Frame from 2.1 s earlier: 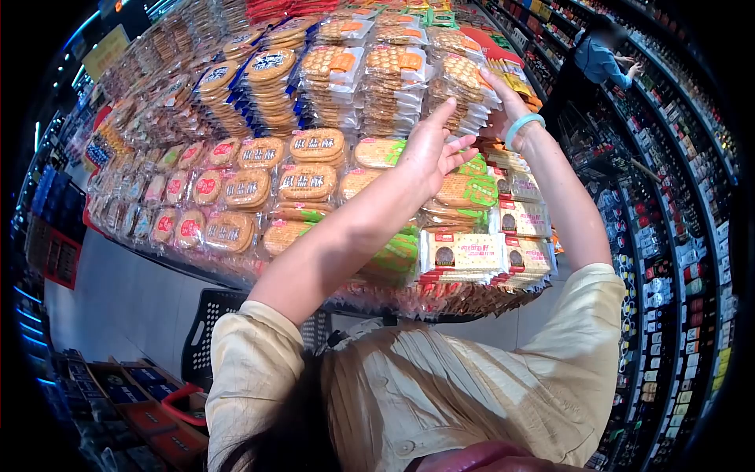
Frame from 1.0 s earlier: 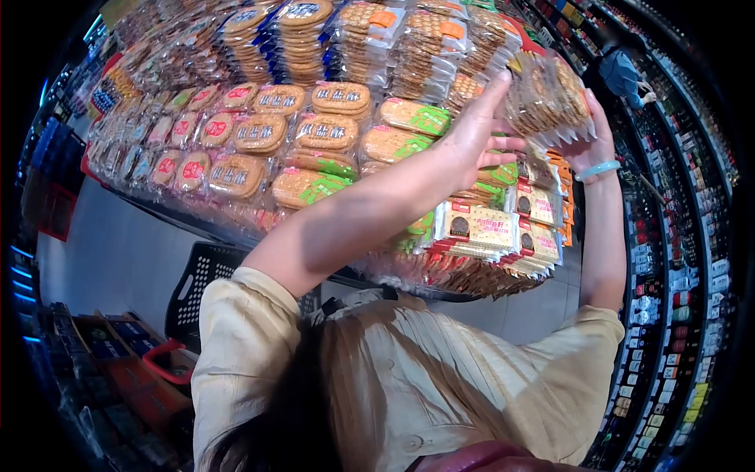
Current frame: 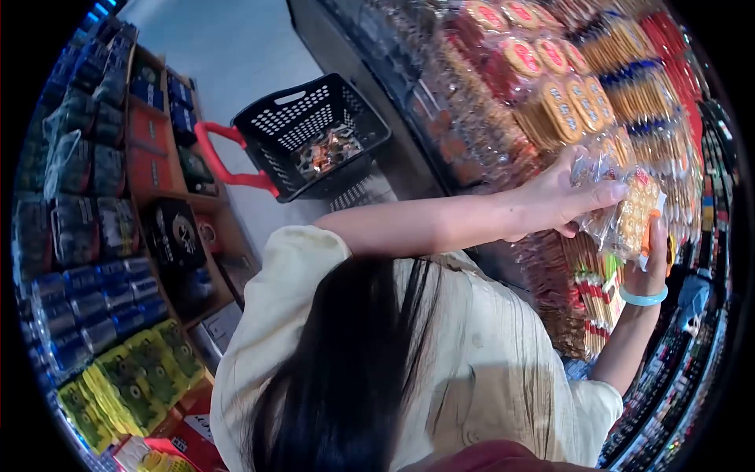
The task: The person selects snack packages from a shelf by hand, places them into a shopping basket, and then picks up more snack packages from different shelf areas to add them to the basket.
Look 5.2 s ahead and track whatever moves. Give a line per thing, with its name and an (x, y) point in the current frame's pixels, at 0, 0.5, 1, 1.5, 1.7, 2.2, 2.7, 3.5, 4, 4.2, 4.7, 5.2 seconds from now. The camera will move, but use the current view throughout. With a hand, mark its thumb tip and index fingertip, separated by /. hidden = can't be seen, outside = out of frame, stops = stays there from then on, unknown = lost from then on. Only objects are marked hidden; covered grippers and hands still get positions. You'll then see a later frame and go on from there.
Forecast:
stack of orange-label cracker packs: (618, 205) (371, 120) (330, 136) (314, 133) (313, 137) (304, 151) (305, 158) (306, 159) stops
left hand: (614, 186)/(574, 152) (319, 99)/(339, 102) (294, 120)/(308, 122) (294, 120)/(307, 128) (296, 126)/(305, 134) (289, 140)/(300, 146) (287, 146)/(298, 152) (299, 158)/(304, 166) (307, 173)/(306, 186) (314, 175)/(313, 185) (318, 158)/(320, 164) (325, 110)/(331, 114)
right hand: (653, 216)/(632, 191) (375, 94)/(374, 107) (325, 111)/(333, 124) (308, 109)/(314, 128) (308, 118)/(314, 133) (300, 136)/(304, 146) (298, 142)/(309, 147) (307, 162)/(318, 151) (317, 172)/(326, 160) (322, 172)/(328, 167) (337, 141)/(342, 141) (329, 124)/(334, 121)

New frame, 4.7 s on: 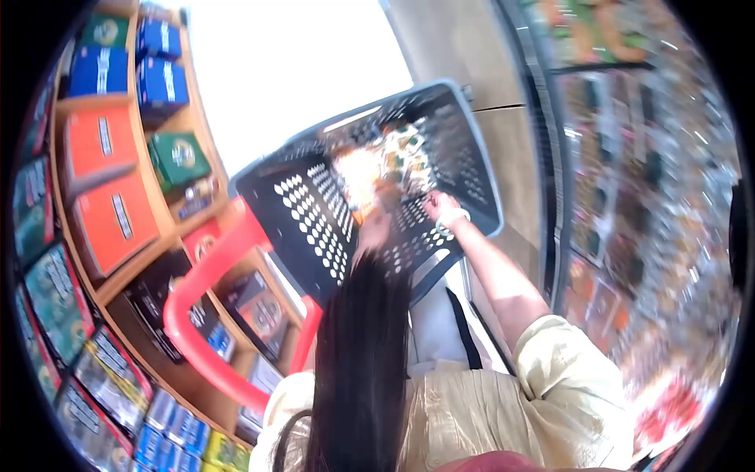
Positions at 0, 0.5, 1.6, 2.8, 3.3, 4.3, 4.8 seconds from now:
left hand: (384, 215)/(384, 218) (466, 274)/(466, 266) unknown
right hand: (423, 206)/(428, 201) (475, 338)/(480, 318) (643, 471)/(646, 461) (647, 437)/(643, 436) (647, 437)/(642, 435) (650, 432)/(643, 431) (642, 448)/(636, 447)

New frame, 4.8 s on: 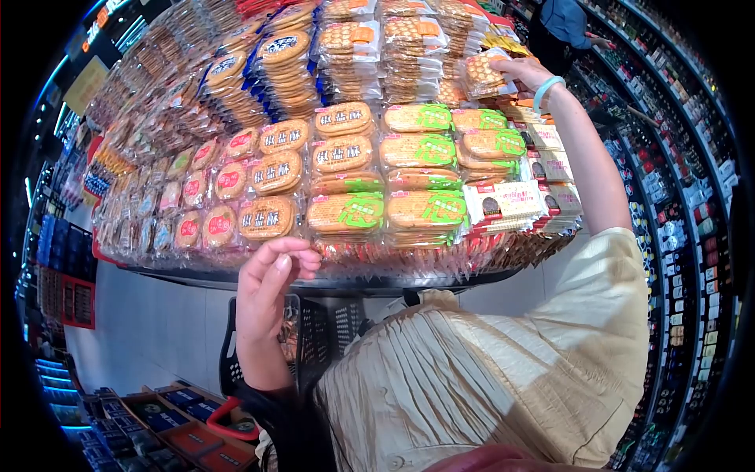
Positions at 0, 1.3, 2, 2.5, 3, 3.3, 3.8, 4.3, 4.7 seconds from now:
small bunch of orange-label cracker packs: (485, 73) (417, 19) hidden hidden hidden hidden hidden hidden hidden
tall stack of orange-label cracker packs: (413, 58) (413, 54) (414, 50) (415, 47) (418, 46) (422, 45) (422, 43) (431, 43) (435, 44)
left hand: (283, 256)/(300, 242) (425, 76)/(398, 78) (422, 87)/(392, 81) (425, 85)/(404, 79) (393, 80)/(396, 83) (383, 76)/(393, 83) (392, 75)/(396, 82) (405, 78)/(403, 79) (404, 77)/(403, 77)
right hand: (491, 62)/(504, 77) (416, 10)/(409, 16) (429, 7)/(435, 26) (435, 9)/(431, 26) (438, 7)/(434, 27) (447, 8)/(433, 29) (449, 7)/(435, 27) (457, 8)/(438, 24) (462, 10)/(444, 24)

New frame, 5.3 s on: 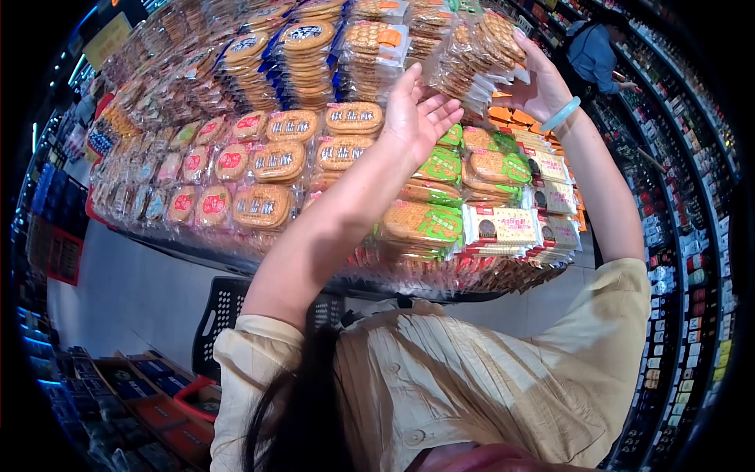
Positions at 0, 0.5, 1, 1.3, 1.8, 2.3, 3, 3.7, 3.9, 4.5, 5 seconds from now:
tall stack of orange-label cracker packs: (475, 60) (510, 71) (374, 126) (220, 243) (187, 337) (207, 343) (248, 326) (259, 323) (260, 323) (266, 323) (270, 322)
left hand: (418, 66)/(433, 85) (459, 65)/(468, 91) (272, 175)/(338, 147) (169, 293)/(198, 249) (177, 358)/(186, 338) (200, 358)/(212, 344) (246, 336)/(253, 326) (253, 330)/(264, 325) (254, 329)/(264, 324) (262, 329)/(273, 326) (275, 332)/(286, 332)
right hand: (521, 35)/(492, 39) (569, 55)/(528, 47) (482, 74)/(433, 65) (208, 204)/(226, 190) (164, 332)/(179, 330) (186, 336)/(201, 337) (236, 321)/(245, 323) (243, 319)/(258, 318) (246, 319)/(262, 317) (260, 322)/(275, 318) (272, 329)/(274, 310)

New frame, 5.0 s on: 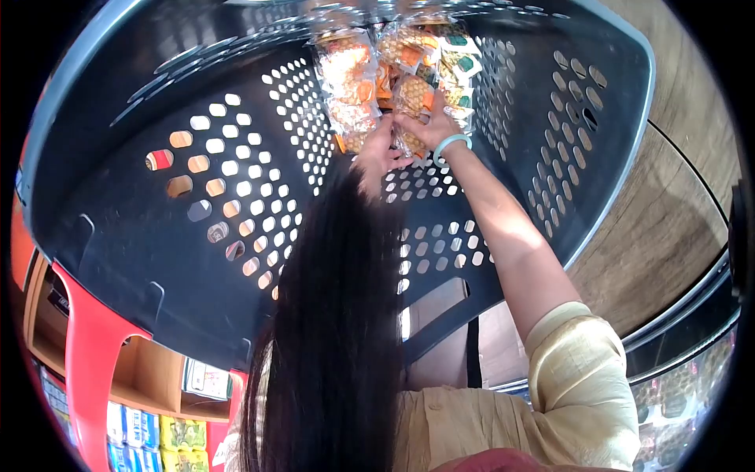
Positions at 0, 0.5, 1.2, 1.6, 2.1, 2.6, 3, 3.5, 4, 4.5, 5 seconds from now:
left hand: (389, 114)/(393, 125) (371, 121)/(359, 118) (380, 140)/(372, 122) (417, 232)/(415, 210) (460, 403)/(468, 377) outside outside outside outside outside outside
right hand: (400, 120)/(444, 94) (426, 124)/(453, 100) (428, 133)/(431, 120) (479, 212)/(481, 208) (471, 468)/(486, 452) outside outside outside outside outside outside

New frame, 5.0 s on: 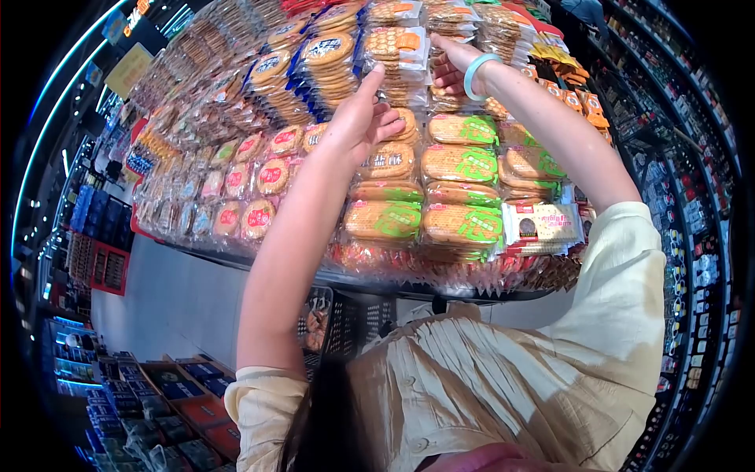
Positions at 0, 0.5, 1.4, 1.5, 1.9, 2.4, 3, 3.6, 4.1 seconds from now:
stack of orange-label cracker packs: (396, 58) (396, 58) (394, 70) (395, 71) (394, 71) (395, 78) (402, 102) (313, 244) (255, 318)
left hand: (380, 67)/(378, 101) (380, 63)/(375, 101) (383, 60)/(393, 66) (382, 61)/(392, 66) (381, 64)/(395, 72) (381, 70)/(395, 74) (382, 99)/(403, 91) (278, 269)/(300, 231) (234, 335)/(249, 302)
right hand: (430, 36)/(436, 64) (426, 20)/(431, 64) (414, 19)/(420, 64) (408, 23)/(418, 63) (391, 37)/(404, 69) (392, 39)/(398, 50) (404, 53)/(410, 65) (302, 222)/(319, 168) (241, 310)/(254, 267)

